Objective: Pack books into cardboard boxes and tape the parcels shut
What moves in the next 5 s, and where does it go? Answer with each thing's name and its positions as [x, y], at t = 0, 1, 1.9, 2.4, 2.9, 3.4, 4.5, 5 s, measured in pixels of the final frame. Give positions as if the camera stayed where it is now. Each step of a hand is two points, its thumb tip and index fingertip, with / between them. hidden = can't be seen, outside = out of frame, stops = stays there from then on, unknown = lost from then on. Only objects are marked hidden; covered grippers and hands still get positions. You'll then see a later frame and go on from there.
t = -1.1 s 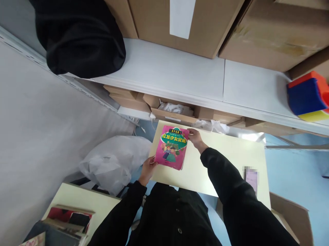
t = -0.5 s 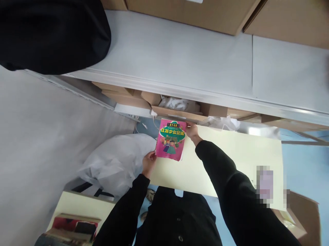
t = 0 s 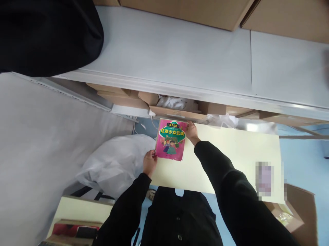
orange and blue tape dispenser: hidden outside [323, 136] [252, 168] [242, 168] [238, 167] [239, 167] [243, 164]
left hand: [155, 156]/[156, 152] [186, 180]/[185, 168] outside/[312, 174] [284, 198]/[268, 185] [261, 190]/[249, 176] [252, 188]/[240, 172] [256, 191]/[244, 177] [227, 181]/[218, 171]

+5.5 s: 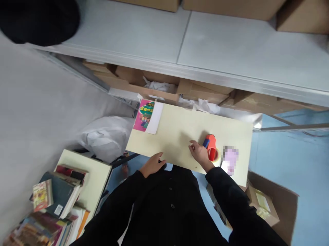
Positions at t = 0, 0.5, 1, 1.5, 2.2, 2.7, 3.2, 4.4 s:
left hand: [167, 161]/[165, 153] [154, 166]/[155, 155] [140, 172]/[143, 160] [150, 160]/[152, 150] [209, 164]/[209, 155] [203, 168]/[201, 156] [162, 154]/[162, 148] [100, 140]/[104, 140]
right hand: [191, 147]/[190, 143] [189, 149]/[189, 146] [178, 157]/[179, 152] [192, 151]/[194, 146] [211, 159]/[213, 154] [209, 159]/[215, 152] [187, 144]/[188, 136] [112, 148]/[111, 146]

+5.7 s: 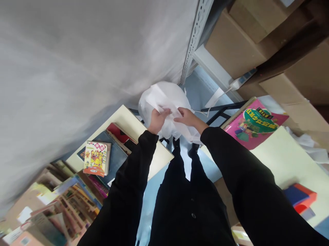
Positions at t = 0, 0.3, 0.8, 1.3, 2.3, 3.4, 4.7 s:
translucent white wrapping sheet: [171, 115] [184, 116] [247, 148] [260, 169] [250, 168] [238, 165] [235, 156]
left hand: [170, 110]/[169, 108] [184, 114]/[186, 111] [235, 152]/[228, 135] [252, 180]/[247, 168] unknown
right hand: [174, 120]/[175, 116] [188, 125]/[184, 115] [279, 155]/[272, 144] [290, 207]/[282, 197] [287, 184]/[281, 178] [260, 189]/[262, 180] [251, 134]/[252, 130]

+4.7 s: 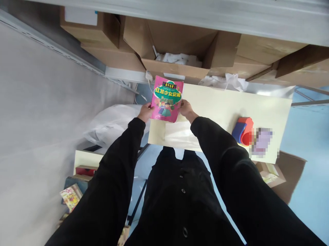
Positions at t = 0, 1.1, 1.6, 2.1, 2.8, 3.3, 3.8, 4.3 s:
pink children's book: [167, 99] [221, 124] [216, 137] [208, 134] [209, 135] [209, 135] [211, 135] [203, 135]
left hand: [156, 108]/[156, 107] [175, 133]/[167, 132] [170, 141]/[164, 134] [170, 138]/[166, 129] [189, 159]/[194, 146] [180, 153]/[182, 142] [169, 138]/[160, 131] [168, 141]/[163, 135]
right hand: [175, 108]/[176, 103] [236, 126]/[235, 124] [226, 137]/[226, 136] [217, 136]/[221, 135] [218, 139]/[219, 135] [219, 137]/[221, 135] [222, 137]/[224, 134] [207, 136]/[210, 130]

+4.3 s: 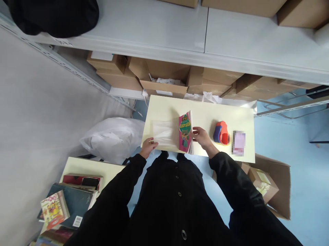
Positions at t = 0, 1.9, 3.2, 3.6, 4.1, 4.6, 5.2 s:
pink children's book: [186, 133] [167, 132] [172, 126] [160, 124] [157, 126] [157, 120] [159, 113]
translucent white wrapping sheet: [166, 133] [167, 133] [170, 124] [158, 121] [156, 126] [156, 122] [158, 114]
left hand: [158, 143]/[155, 139] [160, 142]/[156, 141] [168, 139]/[167, 137] [153, 131]/[155, 129] [149, 128]/[149, 131] [149, 121]/[151, 120] [149, 119]/[152, 116]
right hand: [188, 134]/[192, 130] [176, 145]/[173, 137] [175, 133]/[177, 128] [162, 133]/[163, 127] [156, 137]/[155, 130] [168, 123]/[168, 118] [170, 117]/[171, 111]

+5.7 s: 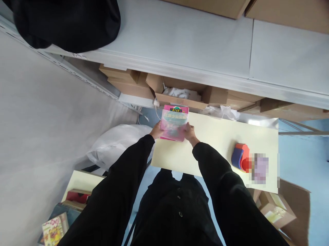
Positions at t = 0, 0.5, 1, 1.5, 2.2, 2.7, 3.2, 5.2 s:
left hand: [166, 132]/[165, 123] [160, 138]/[158, 133] [156, 156]/[155, 149] [160, 191]/[157, 179] outside/[139, 234] outside outside outside
right hand: [183, 131]/[184, 125] [193, 142]/[198, 135] [206, 161]/[206, 154] [216, 165]/[210, 158] [171, 187]/[169, 179] outside outside unknown

